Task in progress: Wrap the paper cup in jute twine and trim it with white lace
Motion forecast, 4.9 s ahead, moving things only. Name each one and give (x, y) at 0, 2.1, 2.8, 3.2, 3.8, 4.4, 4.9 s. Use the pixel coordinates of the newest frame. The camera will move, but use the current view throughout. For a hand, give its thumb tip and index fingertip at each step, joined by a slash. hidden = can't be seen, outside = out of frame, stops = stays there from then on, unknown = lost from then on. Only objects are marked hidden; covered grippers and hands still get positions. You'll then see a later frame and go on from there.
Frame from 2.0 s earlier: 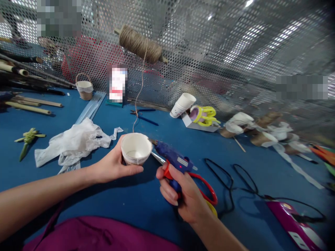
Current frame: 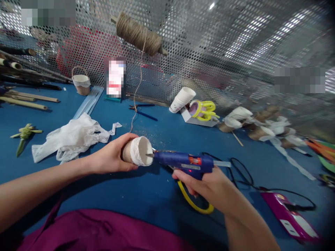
twine-wrapped paper cup with white lace: (138, 151) hidden (137, 144) stops
blue hot glue gun: (184, 162) (184, 148) (172, 151) (179, 157) (189, 146) (170, 151) (188, 150)
right hand: (174, 170)/(184, 185) (177, 154)/(171, 165) (163, 155)/(160, 167) (168, 162)/(167, 173) (178, 151)/(173, 162) (164, 158)/(162, 168) (172, 157)/(167, 167)

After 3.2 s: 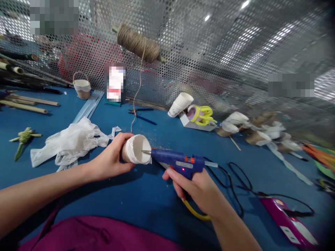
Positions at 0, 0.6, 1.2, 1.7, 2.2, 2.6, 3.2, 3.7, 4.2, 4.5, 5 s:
twine-wrapped paper cup with white lace: (136, 149) (135, 147) (136, 150) (137, 149) (138, 151) (137, 149) (136, 148) (134, 144) (135, 145) (134, 144) (133, 143)
blue hot glue gun: (178, 162) (188, 151) (169, 156) (186, 155) (180, 155) (181, 155) (189, 156) (194, 163) (191, 163) stops
left hand: (135, 162)/(136, 139) (140, 165)/(133, 137) (142, 170)/(138, 139) (139, 168)/(136, 138) (141, 171)/(139, 140) (140, 169)/(138, 140) (139, 167)/(137, 138) (138, 162)/(132, 135) (138, 161)/(132, 135) (137, 159)/(130, 133) (137, 158)/(129, 132)
right hand: (167, 166)/(166, 178) (177, 156)/(172, 167) (164, 163)/(161, 173) (171, 162)/(166, 172) (168, 162)/(163, 175) (169, 161)/(165, 174) (175, 161)/(172, 174) (176, 166)/(176, 180) (174, 168)/(177, 180) (175, 170)/(177, 183) (176, 170)/(174, 180)

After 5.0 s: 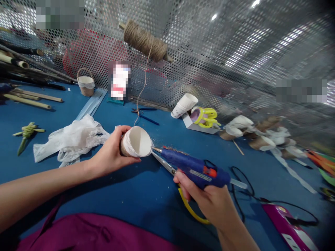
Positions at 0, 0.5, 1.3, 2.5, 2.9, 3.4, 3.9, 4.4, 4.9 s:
twine-wrapped paper cup with white lace: (136, 142) (137, 147) (138, 148) (139, 151) (139, 153) (140, 160) (139, 152) (141, 149) (141, 148)
blue hot glue gun: (195, 168) (176, 156) (186, 161) (184, 164) (185, 164) (188, 164) (199, 159) (184, 156) (181, 158)
left hand: (139, 158)/(132, 131) (144, 166)/(137, 137) (142, 162)/(134, 136) (141, 164)/(138, 141) (140, 165)/(138, 141) (141, 178)/(144, 150) (141, 171)/(139, 139) (141, 167)/(139, 138) (143, 166)/(137, 139)
right hand: (179, 172)/(176, 182) (171, 162)/(167, 173) (171, 167)/(164, 174) (172, 170)/(170, 180) (174, 173)/(171, 182) (175, 171)/(174, 180) (183, 165)/(178, 174) (175, 161)/(168, 173) (171, 163)/(164, 175)

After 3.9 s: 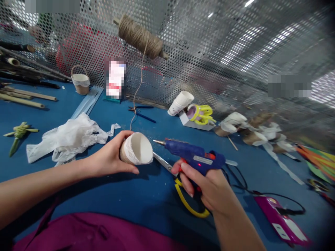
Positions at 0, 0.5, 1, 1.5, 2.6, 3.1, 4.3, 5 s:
blue hot glue gun: (194, 155) (180, 153) (177, 154) (179, 157) (186, 156) (193, 152) (189, 160) (189, 160)
left hand: (138, 168)/(136, 137) (138, 164)/(135, 136) (139, 164)/(133, 137) (136, 161)/(131, 139) (137, 172)/(138, 144) (138, 168)/(138, 137) (140, 169)/(134, 136) (139, 163)/(133, 134)
right hand: (179, 161)/(175, 170) (171, 158)/(164, 170) (168, 160)/(161, 172) (166, 161)/(161, 170) (174, 163)/(170, 173) (178, 160)/(173, 170) (173, 166)/(182, 188) (174, 167)/(179, 187)

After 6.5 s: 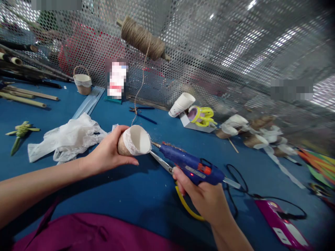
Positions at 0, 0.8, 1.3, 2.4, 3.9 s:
twine-wrapped paper cup with white lace: (135, 142) (134, 142) (139, 146) (137, 149) (139, 149)
blue hot glue gun: (191, 165) (190, 165) (182, 152) (183, 158) (187, 152)
left hand: (139, 160)/(133, 132) (138, 161)/(132, 132) (141, 166)/(141, 138) (140, 167)/(138, 142) (140, 170)/(140, 140)
right hand: (175, 169)/(179, 188) (174, 170)/(180, 189) (179, 159)/(174, 167) (170, 164)/(167, 175) (180, 157)/(175, 171)

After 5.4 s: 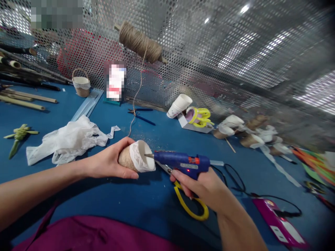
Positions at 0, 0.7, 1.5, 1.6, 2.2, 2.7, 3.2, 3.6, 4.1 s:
blue hot glue gun: (182, 162) (183, 161) (193, 167) (193, 166) (192, 166) (191, 167) (189, 162) (189, 163) (198, 160)
right hand: (172, 169)/(186, 191) (172, 169)/(184, 188) (181, 174)/(195, 197) (180, 174)/(196, 198) (179, 174)/(197, 199) (179, 175)/(196, 199) (177, 169)/(194, 193) (176, 172)/(188, 190) (183, 169)/(184, 183)

